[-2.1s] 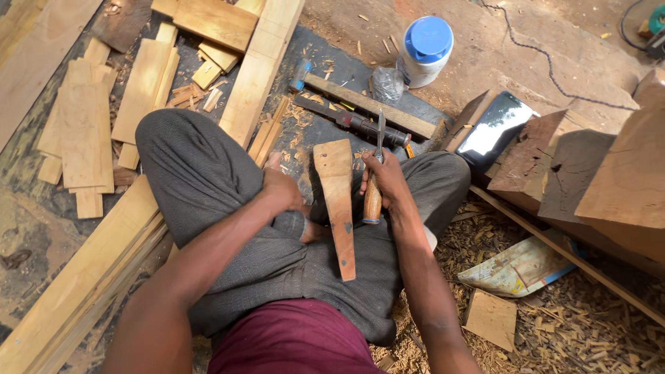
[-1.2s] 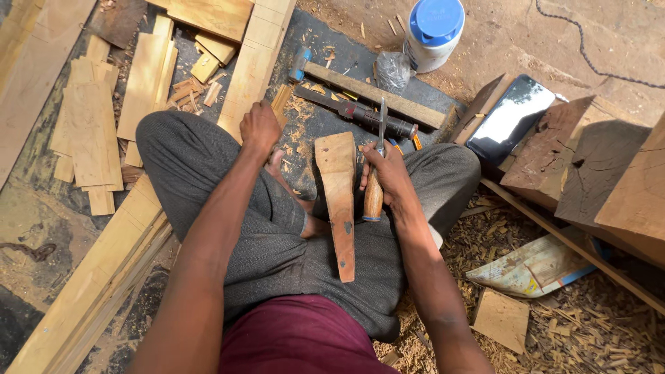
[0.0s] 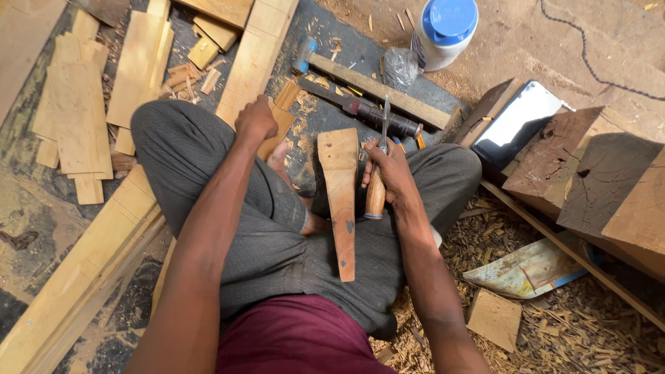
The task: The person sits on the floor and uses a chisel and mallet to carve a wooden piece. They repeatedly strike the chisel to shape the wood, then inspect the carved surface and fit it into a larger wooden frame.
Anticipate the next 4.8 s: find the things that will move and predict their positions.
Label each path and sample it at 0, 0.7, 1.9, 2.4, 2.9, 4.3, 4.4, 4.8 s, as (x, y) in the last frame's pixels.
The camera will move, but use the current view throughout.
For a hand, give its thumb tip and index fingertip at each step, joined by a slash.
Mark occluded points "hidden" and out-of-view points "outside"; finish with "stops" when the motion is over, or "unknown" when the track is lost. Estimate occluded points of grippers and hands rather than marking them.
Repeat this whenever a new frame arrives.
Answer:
wooden-handled chisel: (379, 168) (387, 169) (260, 104) (231, 66) (245, 76) (281, 70) (271, 70) (221, 70)
paddle-shaped wooden mallet: (341, 197) (341, 197) (347, 202) (355, 200) (354, 188) (261, 54) (262, 97) outside
left hand: (273, 129)/(261, 105) (271, 128)/(264, 114) (293, 112)/(289, 105) (253, 66)/(251, 75) (266, 77)/(264, 78) (292, 71)/(286, 72) (293, 62)/(287, 66) (243, 66)/(247, 76)
right hand: (368, 145)/(369, 148) (377, 143)/(378, 145) (343, 155)/(346, 142) (343, 226)/(360, 180) (348, 211)/(350, 207) (328, 144)/(325, 110) (315, 156)/(331, 127) (347, 154)/(370, 120)

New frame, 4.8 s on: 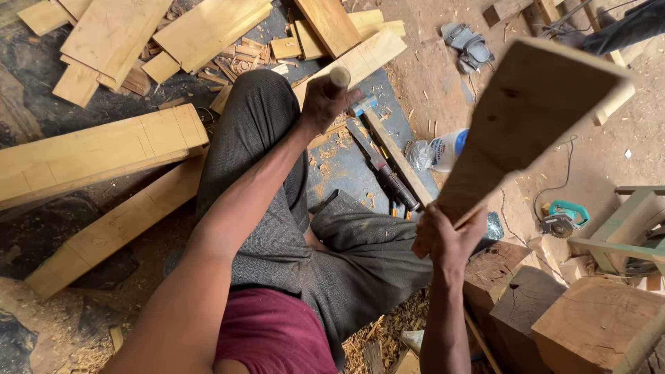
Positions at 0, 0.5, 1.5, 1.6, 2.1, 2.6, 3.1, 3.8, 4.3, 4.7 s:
wooden-handled chisel: (337, 83) (354, 116) (360, 106) (359, 103) (344, 79) (330, 57) (395, 79) (387, 101) (390, 92) (329, 80)
paddle-shaped wooden mallet: (514, 130) (568, 198) (450, 122) (568, 108) (373, 117) (420, 165) (447, 160) (427, 112) (425, 118) (441, 153)
left hand: (359, 95)/(349, 100) (370, 126)/(360, 121) (373, 114)/(365, 111) (373, 116)/(366, 112) (353, 117)/(347, 117) (351, 55)/(340, 57) (411, 95)/(390, 88) (397, 113)/(384, 102) (402, 105)/(386, 98) (354, 85)/(346, 91)
right hand: (432, 206)/(453, 193) (466, 222)/(489, 198) (420, 185)/(434, 172) (468, 199)/(487, 184) (386, 193)/(409, 175) (385, 204)/(397, 201) (407, 196)/(417, 193) (424, 157)/(425, 155) (415, 160)/(415, 161) (414, 191)/(419, 185)

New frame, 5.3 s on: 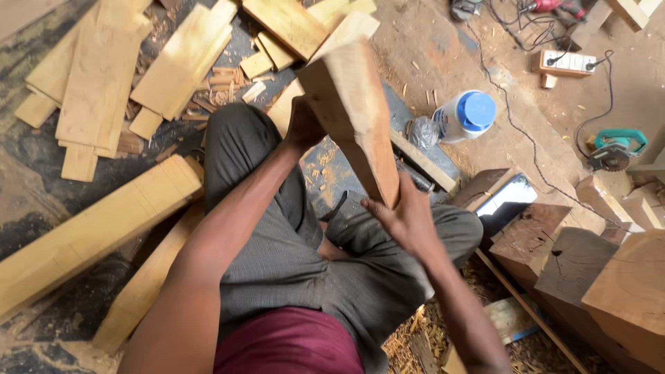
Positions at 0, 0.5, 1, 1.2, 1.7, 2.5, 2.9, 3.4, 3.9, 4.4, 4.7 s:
wooden-handled chisel: (314, 75) (325, 68) (275, 77) (254, 80) stops
paddle-shaped wooden mallet: (359, 125) (359, 220) (363, 244) (362, 239) (356, 263) stops
long grooved plank with mortises: (284, 106) (284, 106) (284, 106) (284, 106) (220, 171) (229, 170) (306, 95) (303, 93) (207, 214) (249, 162) (248, 179)
short orange-brown rail with tenons: (310, 143) (310, 143) (310, 143) (310, 143) (366, 179) (358, 146) (364, 142) (378, 125) (382, 120) (363, 105) (269, 116)
short golden rail with tenons: (286, 23) (286, 23) (286, 23) (286, 23) (286, 23) (288, 14) outside outside outside outside outside
left hand: (332, 98)/(332, 98) (318, 74)/(314, 62) (299, 89)/(286, 52) (258, 124)/(242, 106) (209, 237)/(187, 225) (223, 224)/(202, 211) (259, 186)/(247, 167) (255, 175)/(250, 160) (232, 162)/(232, 151) (240, 184)/(245, 172) (183, 168)/(152, 154)
right hand: (371, 197)/(386, 176) (360, 238)/(351, 242) (395, 240)/(393, 232) (370, 205)/(377, 184) (292, 159)/(289, 132) (382, 147)/(374, 137) (401, 149)/(399, 133) (420, 146)/(427, 133) (416, 139)/(421, 126) (397, 135)/(404, 121) (331, 124)/(339, 101)

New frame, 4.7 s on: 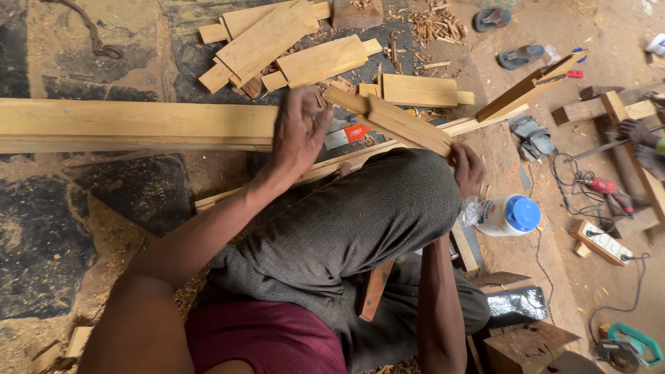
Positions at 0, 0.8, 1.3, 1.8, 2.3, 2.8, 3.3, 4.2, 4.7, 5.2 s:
short orange-brown rail with tenons: (403, 125) (285, 121) (145, 134) (199, 132) (412, 168) (419, 207) (433, 202) (420, 191) (398, 182) (384, 177)
small thin wooden stick: (436, 65) (436, 65) (436, 65) (436, 65) (436, 65) (436, 65) (447, 70) (317, 110) (207, 197) (201, 196)
left hand: (333, 117)/(322, 98) (286, 149)/(278, 103) (160, 148)/(150, 119) (222, 157)/(202, 109) (430, 195)/(429, 158) (435, 135)/(439, 126) (437, 82)/(439, 80) (312, 106)/(310, 91) (218, 197)/(213, 192) (212, 200)/(212, 197)
right hand: (438, 156)/(454, 143) (437, 200)/(459, 189) (445, 210)/(468, 206) (447, 217)/(453, 206) (430, 249)/(424, 246) (429, 253)/(424, 254) (431, 236)/(427, 235) (425, 232)/(420, 231) (422, 228)/(417, 226) (421, 218)/(417, 216)

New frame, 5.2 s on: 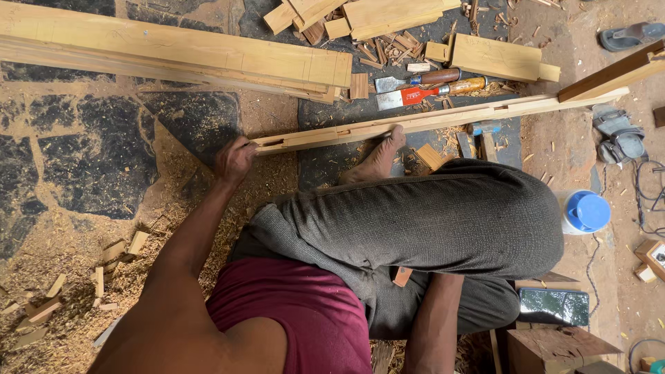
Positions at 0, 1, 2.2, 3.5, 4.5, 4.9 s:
short orange-brown rail with tenons: (432, 158) (427, 156) (433, 152) (433, 100) (241, 104) (242, 106)
left hand: (256, 151)/(256, 149) (255, 147)/(261, 149) (259, 143)/(265, 144) (412, 117)/(420, 65) (246, 113)/(231, 88) (248, 118)/(233, 94)
right hand: (461, 208)/(456, 206) (462, 203)/(457, 202) (462, 203)/(457, 202) (449, 122)/(454, 107) (481, 189)/(494, 181) (483, 190)/(495, 181)

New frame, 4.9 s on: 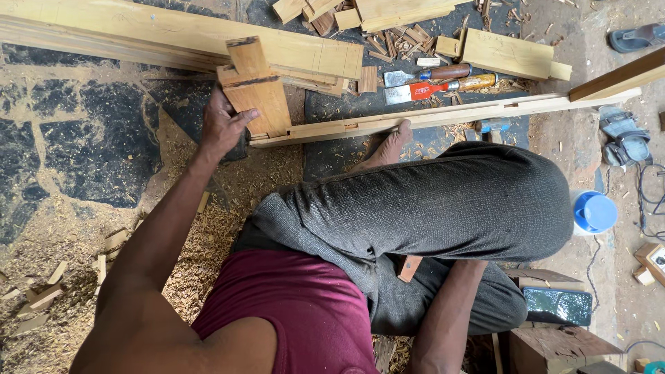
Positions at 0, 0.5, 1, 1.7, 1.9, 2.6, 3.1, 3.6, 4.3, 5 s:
short orange-brown rail with tenons: (255, 98) (258, 106) (263, 111) (258, 119) (256, 122) (253, 122) (264, 120) stops
long yellow plank with pencil marks: (177, 31) (177, 31) (177, 31) (177, 31) (177, 31) (177, 31) (177, 31) (177, 31) (244, 6) (660, 4)
left hand: (258, 111)/(244, 87) (255, 121)/(245, 95) (261, 126)/(254, 102) (267, 145)/(257, 132) (270, 144)/(258, 126) (269, 145)/(259, 130) (291, 172)/(288, 181) (281, 29)/(286, 10) (232, 45)/outside (509, 25)/outside
right hand: (494, 193)/(507, 184) (495, 192)/(507, 183) (493, 191)/(504, 182) (491, 191)/(502, 182) (491, 192)/(501, 182) (492, 191)/(502, 181) (498, 194)/(506, 184) (495, 195)/(502, 185) (498, 204)/(503, 196) (512, 185)/(515, 172)

